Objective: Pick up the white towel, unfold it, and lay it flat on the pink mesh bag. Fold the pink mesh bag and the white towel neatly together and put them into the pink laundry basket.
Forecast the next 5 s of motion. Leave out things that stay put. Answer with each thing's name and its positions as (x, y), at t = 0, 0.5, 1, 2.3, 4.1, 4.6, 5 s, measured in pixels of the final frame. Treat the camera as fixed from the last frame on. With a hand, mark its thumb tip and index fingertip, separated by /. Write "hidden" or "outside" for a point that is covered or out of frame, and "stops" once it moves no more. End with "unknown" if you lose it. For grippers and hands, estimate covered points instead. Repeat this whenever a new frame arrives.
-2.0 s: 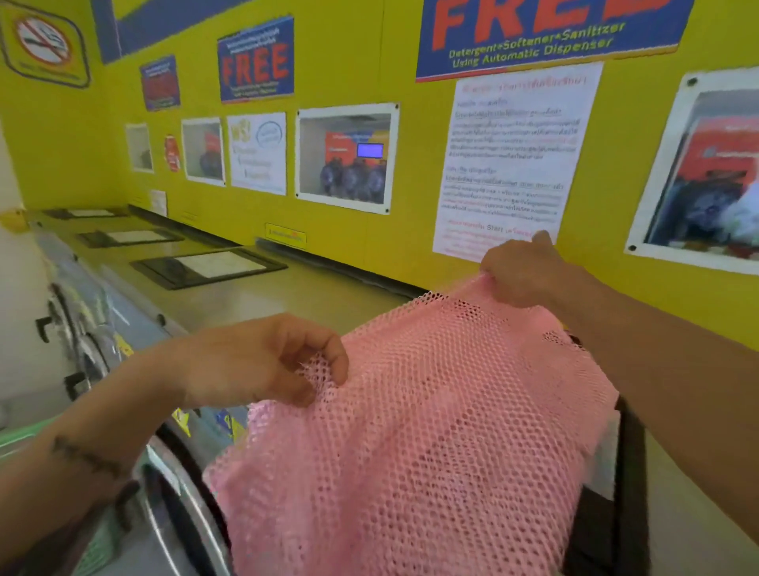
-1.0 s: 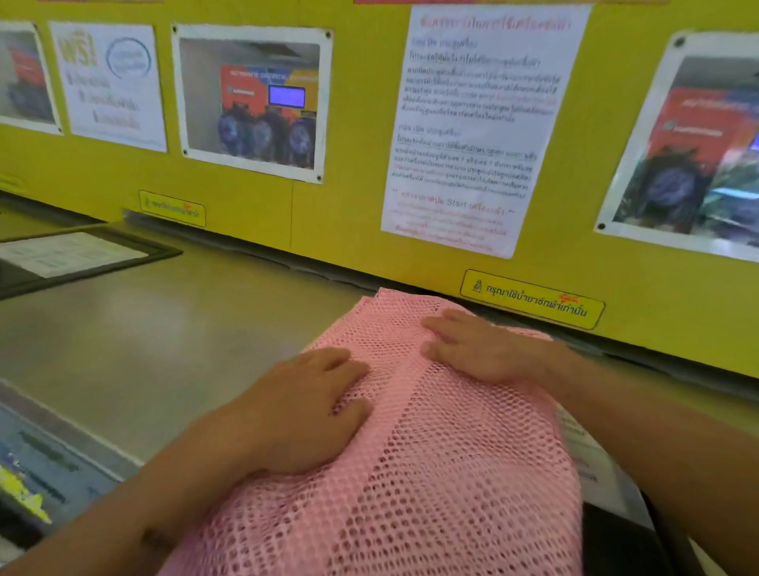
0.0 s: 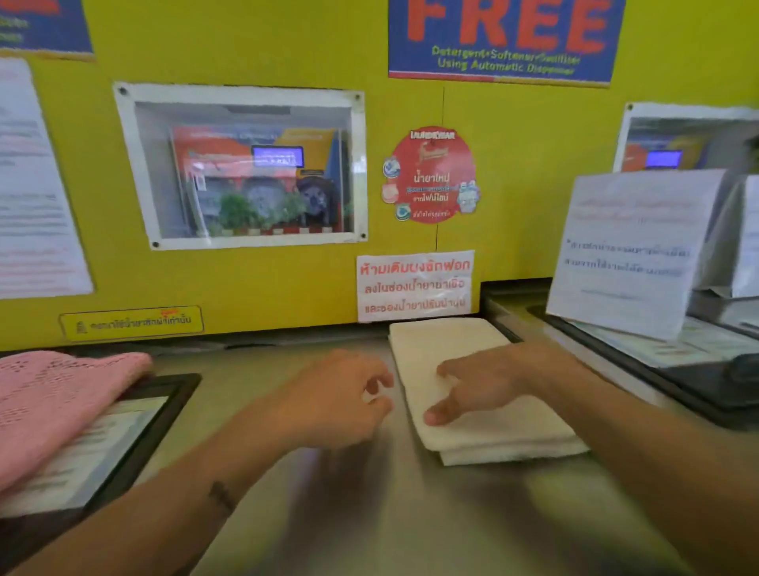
pink mesh bag: (42, 410) (42, 410) (42, 410) (42, 410) hidden outside outside
white towel: (480, 392) (436, 381) (344, 365) outside outside (1, 330) outside
left hand: (391, 401)/(393, 388) (397, 411)/(398, 367) (271, 331)/(283, 332) outside unknown
right hand: (423, 412)/(440, 370) (423, 377)/(419, 349) (323, 323)/(311, 333) outside/(8, 345) outside outside outside

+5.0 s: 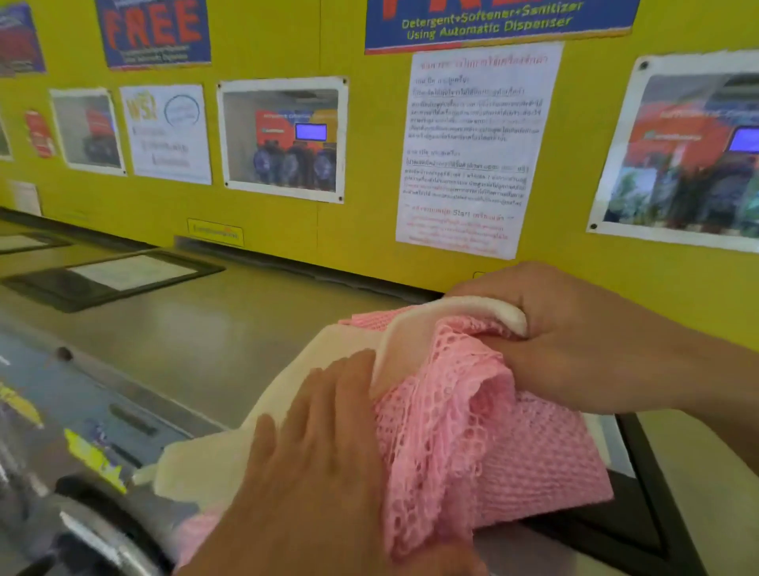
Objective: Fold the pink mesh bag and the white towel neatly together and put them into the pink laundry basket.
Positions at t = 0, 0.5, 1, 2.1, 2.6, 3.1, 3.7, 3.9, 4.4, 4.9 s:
pink mesh bag: (468, 433) outside outside (435, 351) (405, 369) (410, 374) (386, 386) (390, 387) (423, 404) (392, 423)
white towel: (326, 374) (355, 425) (398, 389) (523, 401) (430, 438) (425, 444) (387, 449) (380, 454) (384, 473) (382, 469)
left hand: (407, 499)/(355, 363) (422, 557)/(403, 415) (336, 522)/(359, 422) (428, 372)/(413, 322) (369, 351)/(375, 336) (414, 391)/(400, 336) (342, 341)/(317, 326) (346, 352)/(318, 318) (332, 381)/(343, 319) (322, 375)/(333, 321)
right hand: (444, 346)/(440, 363) outside/(420, 348) (524, 451)/(444, 426) (504, 339)/(519, 348) (495, 339)/(488, 322) (465, 333)/(474, 353) (436, 340)/(446, 311) (426, 357)/(432, 317) (436, 387)/(419, 313) (424, 397)/(397, 329)

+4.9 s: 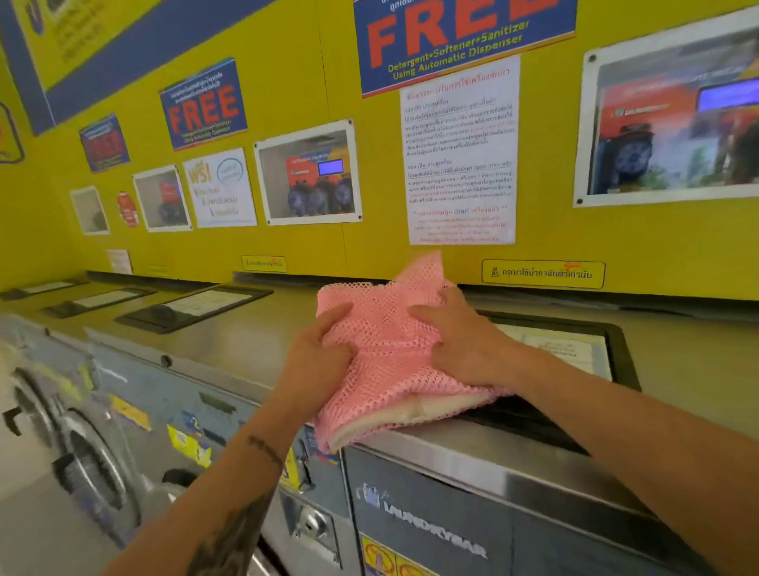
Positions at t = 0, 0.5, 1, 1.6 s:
pink mesh bag: (389, 354) outside outside outside
white towel: (403, 414) outside outside outside
left hand: (348, 345)/(353, 304) outside outside outside
right hand: (430, 354)/(405, 306) outside outside outside

